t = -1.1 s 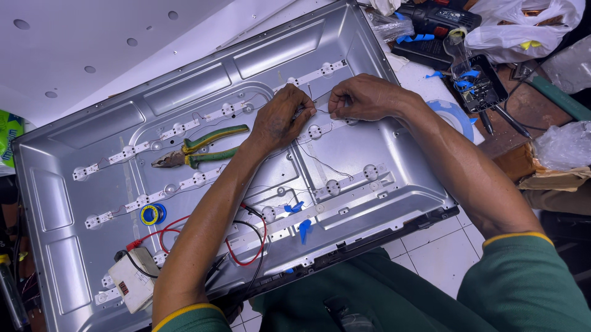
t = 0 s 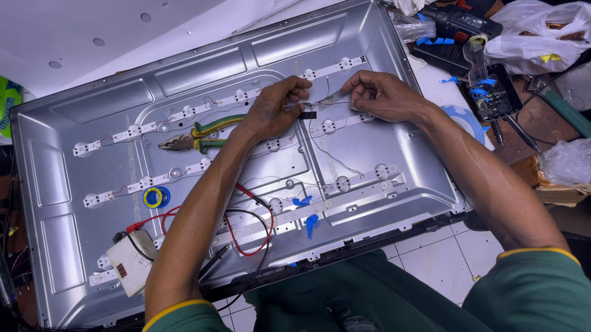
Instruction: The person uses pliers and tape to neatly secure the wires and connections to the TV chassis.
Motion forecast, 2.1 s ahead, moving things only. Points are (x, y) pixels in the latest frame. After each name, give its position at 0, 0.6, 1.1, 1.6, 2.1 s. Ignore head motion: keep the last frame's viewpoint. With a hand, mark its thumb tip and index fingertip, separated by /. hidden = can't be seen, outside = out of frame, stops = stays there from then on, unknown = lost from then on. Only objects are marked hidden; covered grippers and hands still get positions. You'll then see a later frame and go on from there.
thin wire: (319, 105) (317, 110) (335, 117) (338, 112) (310, 119)
left hand: (302, 108)/(311, 87) (307, 109)/(313, 103) (335, 114)/(335, 113) (339, 114)/(337, 112) (318, 118)/(318, 108)
right hand: (355, 107)/(346, 94) (347, 121)/(343, 116) (349, 119)/(343, 107) (348, 106)/(343, 94) (347, 103)/(341, 92)

